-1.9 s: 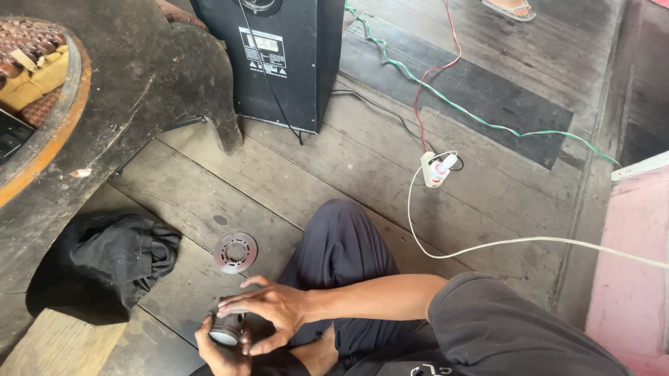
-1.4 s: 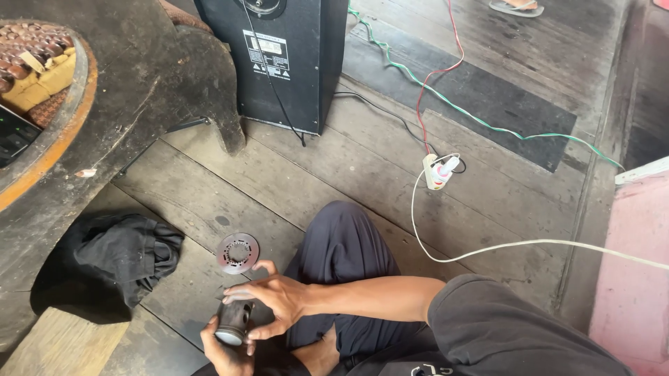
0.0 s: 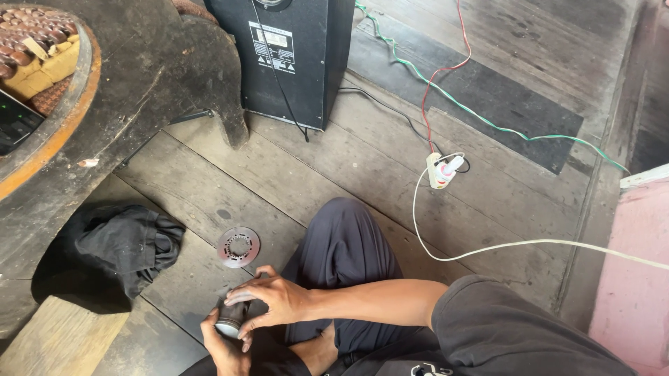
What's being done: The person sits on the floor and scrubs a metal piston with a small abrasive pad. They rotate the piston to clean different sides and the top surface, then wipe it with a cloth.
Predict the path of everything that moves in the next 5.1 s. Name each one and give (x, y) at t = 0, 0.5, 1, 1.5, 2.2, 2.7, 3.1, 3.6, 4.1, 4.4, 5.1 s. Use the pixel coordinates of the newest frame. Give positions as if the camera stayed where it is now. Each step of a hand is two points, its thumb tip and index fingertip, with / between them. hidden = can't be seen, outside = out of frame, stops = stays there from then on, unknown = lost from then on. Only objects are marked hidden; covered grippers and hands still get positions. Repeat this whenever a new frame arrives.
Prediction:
silver metal piston: (232, 317) (235, 314) (236, 310) (239, 305) (224, 310) (221, 322) (221, 329) (206, 362) outside outside (136, 309)
small dark abrasive pad: hidden hidden hidden hidden (237, 282) (244, 309) (237, 334) (234, 363) (243, 372) (201, 342) hidden
left hand: (211, 313)/(229, 302) (214, 312)/(233, 302) (214, 307)/(234, 296) (215, 295)/(234, 295) (224, 319)/(210, 274) (220, 337)/(202, 281) (221, 338)/(211, 286) (228, 359)/(195, 324) (230, 367)/(181, 329) outside/(135, 332) (125, 312)/(108, 271)
right hand: (243, 335)/(232, 300) (246, 334)/(233, 297) (245, 329)/(232, 294) (240, 327)/(234, 297) (235, 295)/(242, 256) (232, 321)/(223, 279) (224, 348)/(222, 311) outside/(198, 327) outside (207, 364)/(214, 336) (150, 316)/(150, 300)

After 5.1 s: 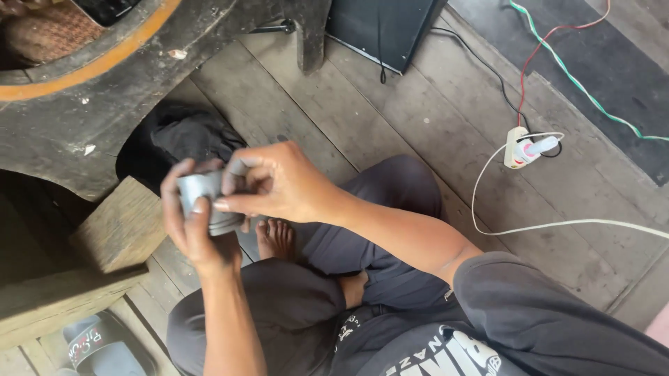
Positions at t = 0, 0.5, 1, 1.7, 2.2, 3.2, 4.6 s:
silver metal piston: (208, 202) (228, 213) (226, 218) (223, 220) (222, 220) (225, 222) (210, 222)
left hand: (201, 199)/(187, 160) (225, 209)/(222, 180) (230, 217)/(221, 182) (221, 218)/(217, 179) (222, 216)/(217, 179) (221, 220)/(218, 183) (208, 221)/(200, 189)
right hand: (222, 209)/(224, 195) (240, 232)/(248, 216) (239, 236)/(239, 190) (229, 241)/(241, 214) (238, 232)/(239, 216) (243, 207)/(241, 222) (233, 229)/(228, 172)

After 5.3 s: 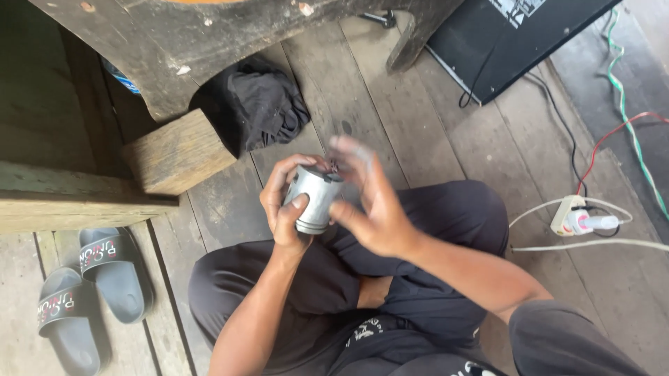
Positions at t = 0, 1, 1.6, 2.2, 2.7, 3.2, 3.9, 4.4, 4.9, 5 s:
silver metal piston: (313, 198) (308, 194) (314, 191) (315, 193) (316, 196) (316, 191) (300, 179) (298, 175) (302, 176) (306, 178)
small dark abrasive pad: hidden hidden hidden hidden hidden hidden (395, 136) (383, 150) (369, 170) (369, 170)
left hand: (305, 197)/(314, 158) (293, 186)/(305, 155) (296, 182)/(317, 153) (302, 185)/(318, 152) (307, 194)/(323, 155) (299, 180)/(319, 149) (269, 165)/(309, 141) (264, 165)/(303, 137) (269, 165)/(308, 138) (275, 163)/(314, 138)
right hand: (324, 207)/(338, 137) (320, 206)/(327, 180) (329, 192)/(333, 191) (325, 202)/(326, 196) (318, 223)/(338, 201) (330, 193)/(335, 198) (400, 128)/(383, 133) (374, 152)/(379, 151) (358, 174)/(363, 158) (357, 175)/(361, 156)

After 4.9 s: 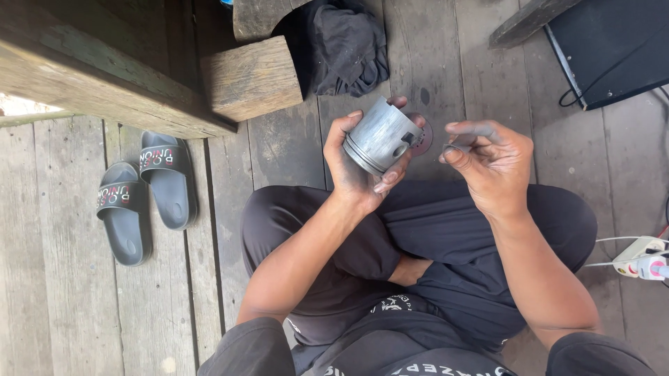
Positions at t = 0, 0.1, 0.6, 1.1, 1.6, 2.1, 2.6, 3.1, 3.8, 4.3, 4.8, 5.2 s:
silver metal piston: (382, 137) (384, 140) (388, 144) (400, 147) (399, 143) (402, 150) (403, 155) (404, 156) (397, 162) (392, 157) (386, 158) (381, 162)
small dark abrasive pad: (453, 149) (452, 149) (454, 155) (438, 153) (439, 153) (428, 160) hidden hidden hidden hidden hidden hidden
left hand: (353, 116)/(399, 98) (359, 116)/(404, 100) (363, 118)/(410, 103) (381, 117)/(417, 113) (382, 115)/(412, 102) (388, 133)/(409, 108) (392, 140)/(414, 112) (391, 138)/(415, 114) (384, 144)/(406, 121) (381, 132)/(401, 120) (374, 135)/(400, 127) (364, 133)/(388, 141)
right hand: (440, 150)/(448, 136) (439, 152)/(447, 132) (444, 151)/(448, 150) (431, 157)/(431, 155) (430, 158)/(437, 153) (403, 175)/(430, 140) (394, 189)/(411, 154) (392, 188)/(411, 165) (389, 195)/(410, 140) (411, 161)/(424, 160) (420, 163)/(414, 154) (422, 170)/(409, 153)

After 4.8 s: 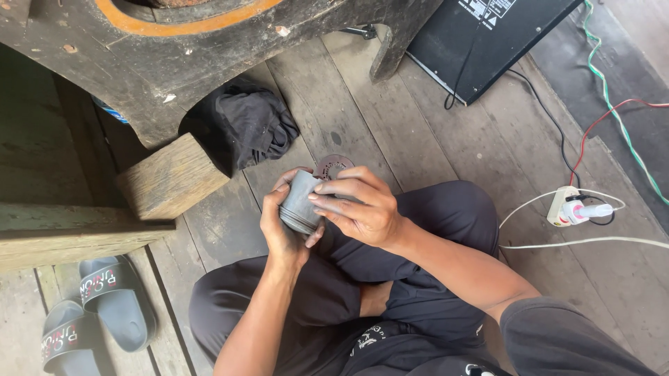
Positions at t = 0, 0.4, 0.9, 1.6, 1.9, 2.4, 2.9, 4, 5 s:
left hand: (282, 188)/(306, 170) (278, 187)/(304, 184) (277, 184)/(305, 191) (287, 182)/(310, 177) (287, 185)/(307, 177) (284, 184)/(303, 177) (280, 182)/(304, 185) (277, 183)/(303, 193) (267, 183)/(298, 191)
right hand: (316, 205)/(310, 199) (317, 212)/(306, 199) (319, 216)/(309, 201) (312, 222)/(304, 207) (308, 223)/(302, 211) (313, 216)/(305, 205) (312, 215)/(303, 206) (318, 210)/(305, 195) (323, 203)/(311, 186)

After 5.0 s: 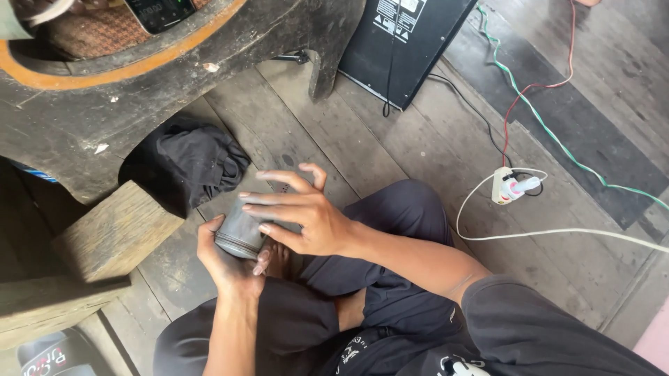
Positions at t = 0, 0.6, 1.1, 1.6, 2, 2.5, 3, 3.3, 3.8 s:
left hand: (208, 217)/(243, 218) (214, 214)/(245, 219) (216, 213)/(246, 222) (217, 213)/(248, 218) (219, 213)/(241, 212) (227, 215)/(244, 200) (227, 226)/(232, 196) (219, 221)/(232, 192) (233, 223)/(235, 194)
right hand: (259, 226)/(244, 212) (252, 238)/(243, 219) (253, 235)/(240, 226) (254, 225)/(240, 215) (251, 242)/(240, 237) (257, 224)/(264, 217) (258, 219)/(260, 181) (250, 237)/(248, 189) (254, 248)/(259, 180)

